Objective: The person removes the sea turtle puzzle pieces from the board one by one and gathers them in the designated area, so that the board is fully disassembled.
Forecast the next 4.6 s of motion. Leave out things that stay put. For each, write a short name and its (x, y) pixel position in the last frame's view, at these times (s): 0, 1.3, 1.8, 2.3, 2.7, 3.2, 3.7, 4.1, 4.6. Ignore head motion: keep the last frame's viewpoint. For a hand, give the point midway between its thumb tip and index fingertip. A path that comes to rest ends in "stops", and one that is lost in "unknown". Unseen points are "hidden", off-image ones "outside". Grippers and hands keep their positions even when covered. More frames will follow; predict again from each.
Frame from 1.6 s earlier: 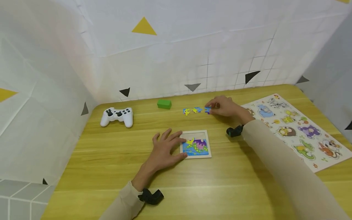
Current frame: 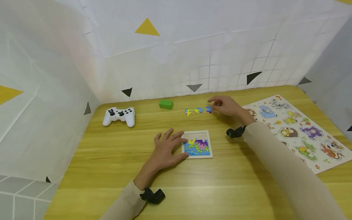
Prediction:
right hand: (213, 105) (196, 137) (195, 145) stops

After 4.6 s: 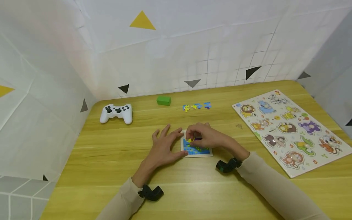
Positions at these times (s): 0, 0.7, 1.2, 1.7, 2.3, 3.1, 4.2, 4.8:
blue and yellow puzzle piece: (188, 142) (187, 139) (190, 130) (190, 124) (188, 119) (186, 118) stops
right hand: (193, 143) (191, 139) (195, 129) (196, 123) (193, 119) (192, 117) (192, 118) (194, 118)

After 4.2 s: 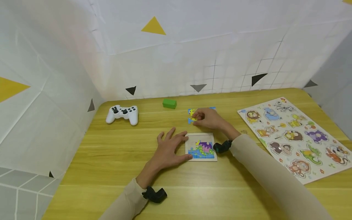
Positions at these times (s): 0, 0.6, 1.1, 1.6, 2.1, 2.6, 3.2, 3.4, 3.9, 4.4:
right hand: (197, 121) (200, 122) (204, 132) (205, 139) (203, 144) stops

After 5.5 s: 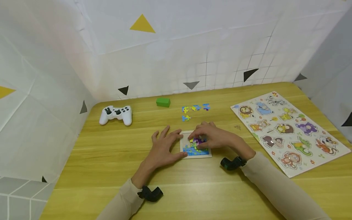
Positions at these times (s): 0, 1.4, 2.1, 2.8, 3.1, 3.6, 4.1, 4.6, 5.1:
green, yellow and purple puzzle piece: (195, 143) (197, 134) (200, 126) (199, 121) (198, 120) stops
right hand: (196, 145) (200, 134) (203, 126) (202, 121) (201, 121) (200, 118) (200, 118) stops

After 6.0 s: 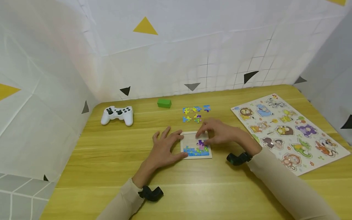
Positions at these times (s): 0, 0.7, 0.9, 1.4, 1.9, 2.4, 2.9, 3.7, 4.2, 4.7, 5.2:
purple and pink puzzle piece: (202, 144) (202, 143) (202, 143) (202, 143) (202, 143) (202, 143) (202, 143) (205, 131) (213, 125) (210, 120) (209, 119)
right hand: (204, 142) (205, 146) (205, 146) (205, 146) (205, 145) (204, 145) (205, 145) (208, 131) (215, 126) (213, 122) (212, 120)

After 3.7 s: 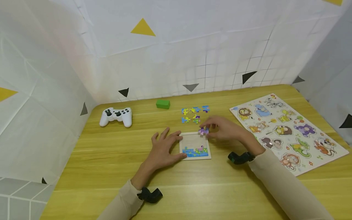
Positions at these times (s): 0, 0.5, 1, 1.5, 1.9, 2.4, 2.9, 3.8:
purple and pink puzzle piece: (203, 131) (212, 125) (209, 121) (208, 119) stops
right hand: (207, 132) (214, 126) (211, 123) (210, 121) (210, 119) (210, 119) (208, 120) (207, 121)

